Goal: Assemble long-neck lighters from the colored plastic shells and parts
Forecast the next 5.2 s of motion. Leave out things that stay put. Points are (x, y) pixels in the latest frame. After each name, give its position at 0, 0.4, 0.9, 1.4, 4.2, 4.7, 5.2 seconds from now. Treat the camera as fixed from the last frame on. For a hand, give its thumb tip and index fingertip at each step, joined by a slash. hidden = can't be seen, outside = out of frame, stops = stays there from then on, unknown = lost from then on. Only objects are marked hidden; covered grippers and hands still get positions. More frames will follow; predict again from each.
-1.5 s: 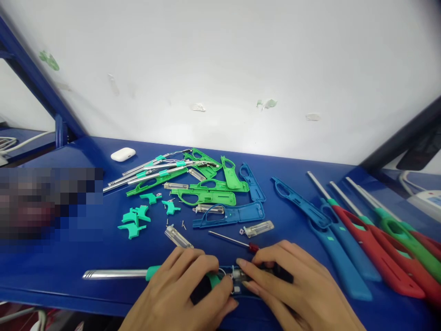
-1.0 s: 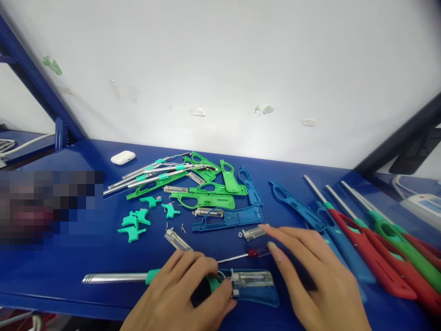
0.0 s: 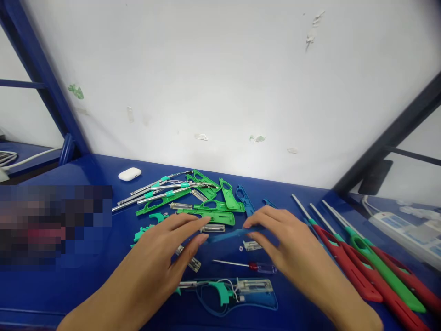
blue long-neck lighter: (214, 293) (214, 293) (214, 296) (206, 296) hidden hidden (209, 314)
blue plastic shell half: (233, 235) (244, 270) (243, 286) (234, 292) hidden hidden hidden
left hand: (203, 233)/(213, 220) (208, 251)/(218, 255) (201, 287)/(221, 266) (189, 283)/(210, 273) unknown
right hand: (249, 231)/(243, 231) (261, 272)/(258, 259) (257, 297)/(249, 266) (247, 298)/(239, 275) unknown

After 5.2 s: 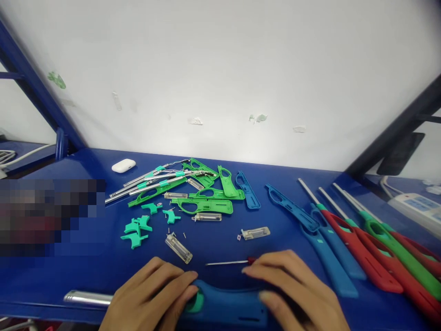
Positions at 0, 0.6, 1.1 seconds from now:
blue long-neck lighter: (203, 304) (186, 282) (186, 282)
small red-handled screwdriver: (248, 261) (260, 250) (261, 248)
left hand: (187, 282)/(201, 275) (183, 225)/(185, 230) (183, 227)/(182, 233)
right hand: (254, 288)/(244, 271) (267, 256)/(260, 248) (274, 254)/(265, 251)

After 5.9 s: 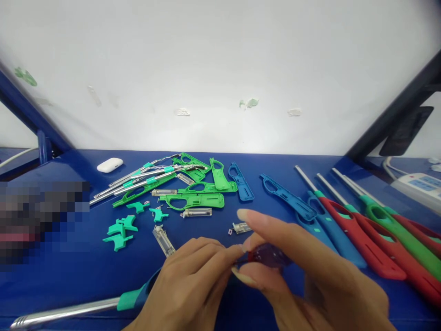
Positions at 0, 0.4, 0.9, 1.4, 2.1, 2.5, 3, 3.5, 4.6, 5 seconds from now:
blue long-neck lighter: (153, 287) (154, 282) (153, 281) (151, 283) (154, 273) (151, 274) stops
small red-handled screwdriver: (256, 255) (256, 245) (253, 246) (245, 244) (233, 249) (230, 262) (226, 282) (236, 272) (232, 287) (226, 297)
left hand: (230, 264)/(246, 251) (229, 262)/(248, 255) (231, 264)/(246, 252) (226, 276)/(234, 257) (226, 272)/(233, 255) (221, 262)/(234, 271) (222, 261)/(235, 271) (216, 253)/(237, 262) stops
right hand: (247, 247)/(235, 221) (248, 234)/(233, 205) (248, 239)/(234, 206) (255, 235)/(227, 216) (188, 247)/(217, 267) (199, 240)/(209, 268) (216, 247)/(231, 290) (226, 243)/(232, 281) (232, 266)/(196, 254) (238, 270)/(181, 263)

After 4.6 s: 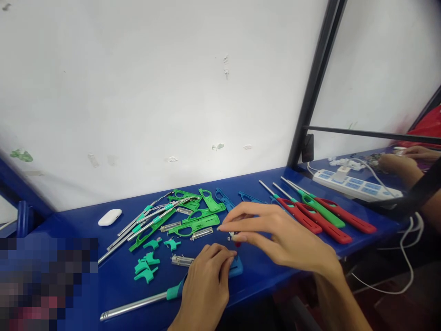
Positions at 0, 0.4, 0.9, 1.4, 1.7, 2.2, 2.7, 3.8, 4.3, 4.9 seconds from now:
small red-handled screwdriver: (237, 243) (236, 246) (237, 243) (238, 233) (238, 235) (238, 231) (240, 230) (243, 235) (241, 235) (239, 246)
left hand: (225, 254)/(239, 257) (225, 254)/(239, 257) (226, 255)/(239, 257) (225, 256)/(238, 257) (226, 254)/(239, 257) (225, 254)/(239, 257) (225, 255)/(239, 256) (232, 262)/(242, 262) stops
right hand: (235, 235)/(219, 238) (238, 235)/(215, 241) (233, 234)/(224, 240) (231, 235)/(221, 231) (232, 237)/(224, 234) (230, 233)/(224, 233) (229, 236)/(233, 236) (229, 242)/(245, 235) (230, 241)/(239, 236) (237, 242)/(224, 242)

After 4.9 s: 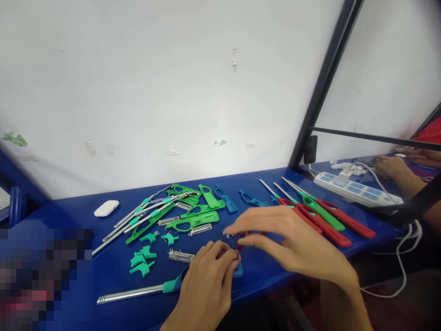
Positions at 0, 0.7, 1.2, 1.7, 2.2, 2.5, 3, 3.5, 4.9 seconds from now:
blue long-neck lighter: (179, 280) (179, 280) (179, 280) (179, 280) (179, 281) (181, 281) (183, 282) (176, 286) (221, 261)
small red-handled screwdriver: (241, 244) (246, 235) (246, 234) (242, 238) (242, 235) (246, 234) (259, 225) (240, 239) (237, 239)
left hand: (229, 258)/(240, 262) (229, 259)/(242, 259) (229, 260)/(242, 259) (229, 260)/(242, 263) (229, 260)/(240, 259) (234, 273)/(235, 256) (227, 279)/(240, 266) (220, 276)/(237, 266) (187, 246)/(211, 233)
right hand: (239, 240)/(225, 239) (228, 238)/(246, 241) (231, 243)/(242, 237) (224, 246)/(243, 242) (232, 243)/(238, 237) (237, 232)/(246, 231) (257, 223)/(260, 222) (248, 241)/(245, 237) (280, 265)/(234, 239)

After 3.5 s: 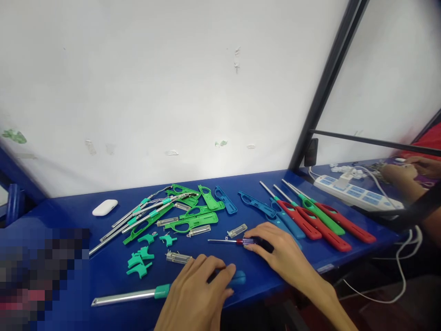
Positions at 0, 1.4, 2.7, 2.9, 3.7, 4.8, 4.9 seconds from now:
blue long-neck lighter: (174, 289) (219, 265) (256, 231) (286, 216) (314, 211) (308, 220) (308, 220)
left hand: (218, 280)/(236, 270) (186, 248)/(210, 236) (174, 239)/(184, 228) (177, 241)/(183, 230) (177, 242)/(184, 230) (149, 231)/(156, 226) (143, 230)/(150, 225)
right hand: (247, 244)/(244, 240) (280, 270)/(233, 242) (267, 252)/(251, 220) (292, 229)/(287, 204) (299, 220)/(292, 215) (228, 218)/(226, 208) (228, 218)/(227, 209)

